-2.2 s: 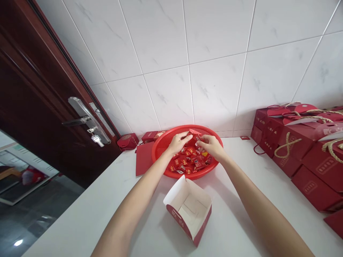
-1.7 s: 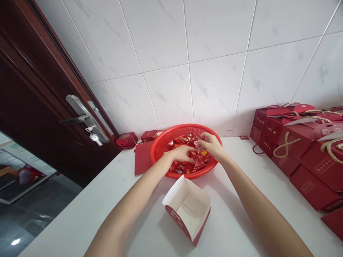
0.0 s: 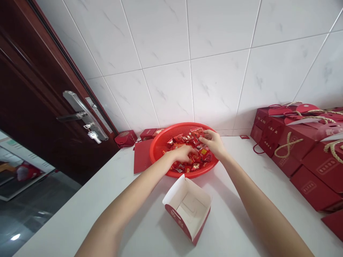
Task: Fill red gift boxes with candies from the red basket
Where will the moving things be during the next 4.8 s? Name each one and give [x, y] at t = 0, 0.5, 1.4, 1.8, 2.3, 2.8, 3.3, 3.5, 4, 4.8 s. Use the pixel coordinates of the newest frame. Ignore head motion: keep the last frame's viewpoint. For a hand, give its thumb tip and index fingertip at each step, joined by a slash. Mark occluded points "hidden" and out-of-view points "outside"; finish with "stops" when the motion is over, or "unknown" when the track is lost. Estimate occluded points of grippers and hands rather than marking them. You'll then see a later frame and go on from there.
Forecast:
small red gift box with curved flaps: [187, 208] [187, 208] [187, 208] [187, 208] [187, 208] [187, 208] [187, 208] [187, 208] [187, 208] [193, 219]
handful of red wrapped candies: [199, 136] [197, 137] [200, 131] [203, 129] [201, 132] [200, 133] [203, 129] [201, 128] [201, 149] [189, 188]
left hand: [190, 161]/[197, 157] [190, 166]/[189, 162] [190, 133]/[187, 129] [200, 147]/[199, 146] [188, 156]/[195, 149] [183, 150]/[189, 140] [189, 138]/[190, 133] [186, 136]/[185, 129] [190, 157]/[187, 148] [171, 224]/[190, 197]
right hand: [197, 138]/[201, 135] [194, 139]/[199, 140] [198, 131]/[198, 131] [200, 130]/[201, 128] [198, 132]/[199, 130] [198, 133]/[199, 131] [201, 129]/[200, 127] [201, 130]/[198, 127] [205, 155]/[198, 142] [191, 202]/[203, 197]

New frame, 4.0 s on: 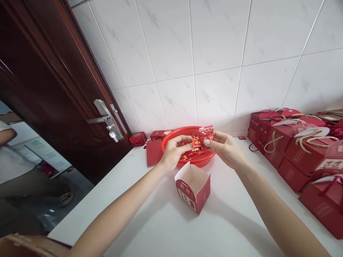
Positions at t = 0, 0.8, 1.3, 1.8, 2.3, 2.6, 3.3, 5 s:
small red gift box with curved flaps: [193, 188] [196, 194] [199, 197] [201, 198] [203, 195] [203, 195] [203, 196] outside
handful of red wrapped candies: [202, 138] [194, 165] [197, 167] [198, 197] [198, 197] hidden hidden hidden
left hand: [195, 144]/[192, 139] [182, 188]/[195, 174] [184, 191]/[195, 174] [185, 194]/[192, 171] [192, 193]/[198, 173] [197, 195]/[202, 190] [199, 194]/[202, 181] [201, 215]/[204, 215]
right hand: [205, 140]/[200, 134] [195, 174]/[203, 170] [191, 181]/[199, 174] [203, 179]/[203, 182] [211, 190]/[210, 177] [210, 182]/[208, 172] [208, 198]/[205, 189] outside

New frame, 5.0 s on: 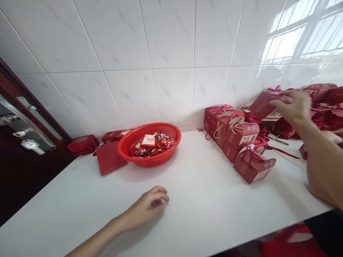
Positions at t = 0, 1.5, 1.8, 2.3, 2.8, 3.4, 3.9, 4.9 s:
small red gift box with curved flaps: [266, 105] [253, 116] [248, 117] [247, 118] [247, 118] hidden hidden hidden
red gift bag box with oval window: [111, 158] [111, 158] [111, 158] [111, 158] [111, 158] [111, 158] [110, 159] [134, 195]
left hand: [166, 207]/[169, 206] [164, 202]/[165, 204] [162, 202]/[165, 204] [164, 201]/[164, 204] [164, 202]/[165, 204] [150, 199]/[153, 198] [104, 175]/[108, 167] [121, 165]/[121, 173]
right hand: [269, 98]/[279, 97] [251, 111]/[255, 110] [242, 118]/[245, 116] [245, 115]/[246, 117] [246, 115]/[249, 117] [191, 187]/[196, 197] [182, 205]/[184, 211] [178, 203]/[175, 187]

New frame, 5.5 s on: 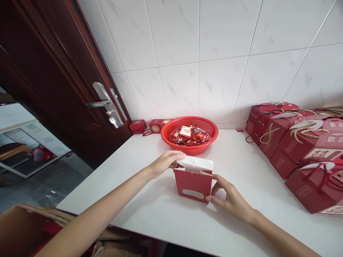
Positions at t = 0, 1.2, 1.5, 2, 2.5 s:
red gift bag box with oval window: [193, 181] [194, 171] [194, 172] [195, 172] [196, 166]
red plastic basket: [190, 135] [194, 133] [199, 133] stops
left hand: [188, 155]/[187, 162] [180, 144]/[174, 138] [187, 144]/[186, 139] [188, 158]/[191, 154] [189, 151]/[192, 148]
right hand: [207, 195]/[203, 178] [209, 184]/[205, 168] [208, 185]/[206, 169] [208, 185]/[206, 170] [207, 173]/[204, 170]

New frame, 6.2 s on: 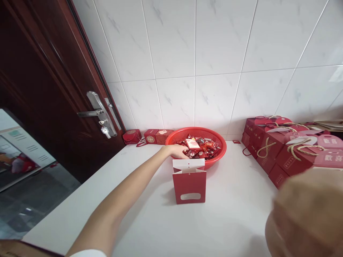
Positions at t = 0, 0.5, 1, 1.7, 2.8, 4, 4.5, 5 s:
handful of red and white wrapped candies: hidden [193, 140] [195, 140] [202, 137] [207, 138] [208, 138] [212, 140] [213, 139]
left hand: [188, 161]/[188, 154] [188, 160]/[191, 147] [182, 143]/[187, 136] [192, 137]/[192, 132] [187, 142]/[187, 146] [193, 146]/[196, 149] unknown

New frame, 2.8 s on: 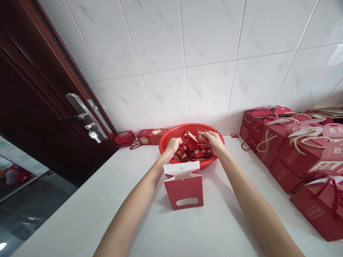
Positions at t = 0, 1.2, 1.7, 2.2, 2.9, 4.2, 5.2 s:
left hand: [182, 142]/[182, 147] [188, 145]/[191, 149] unknown
right hand: [200, 133]/[201, 135] [201, 134]/[207, 136] [204, 133]/[207, 134] [204, 132]/[205, 133] [206, 131]/[208, 132] [207, 131]/[208, 132] [205, 131]/[205, 132]

